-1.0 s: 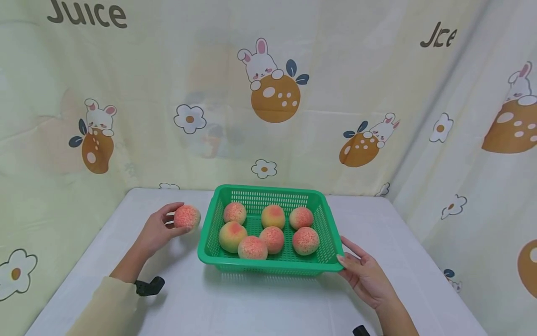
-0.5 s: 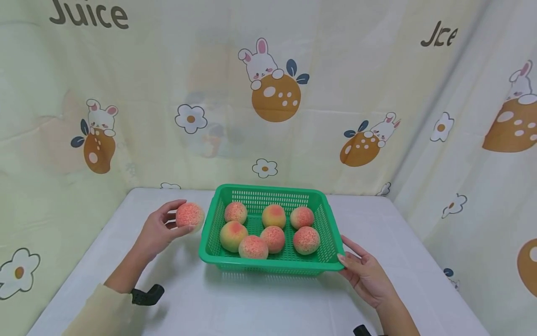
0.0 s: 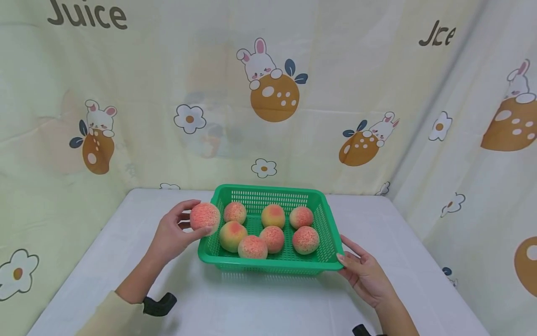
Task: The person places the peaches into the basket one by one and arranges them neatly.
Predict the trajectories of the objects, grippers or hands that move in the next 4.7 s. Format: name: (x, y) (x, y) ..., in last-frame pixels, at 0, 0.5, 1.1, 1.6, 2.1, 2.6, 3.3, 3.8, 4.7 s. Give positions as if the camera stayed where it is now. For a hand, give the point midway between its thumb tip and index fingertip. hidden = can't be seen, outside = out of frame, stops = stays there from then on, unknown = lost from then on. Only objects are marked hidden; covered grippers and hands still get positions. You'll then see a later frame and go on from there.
pink speckled peach: (205, 217) (235, 221) (263, 231) (276, 235) (286, 241) (291, 245) (293, 249) stops
left hand: (217, 214) (247, 217) (275, 226) (289, 227) (298, 236) (303, 241) (303, 246) (296, 247) (236, 219)

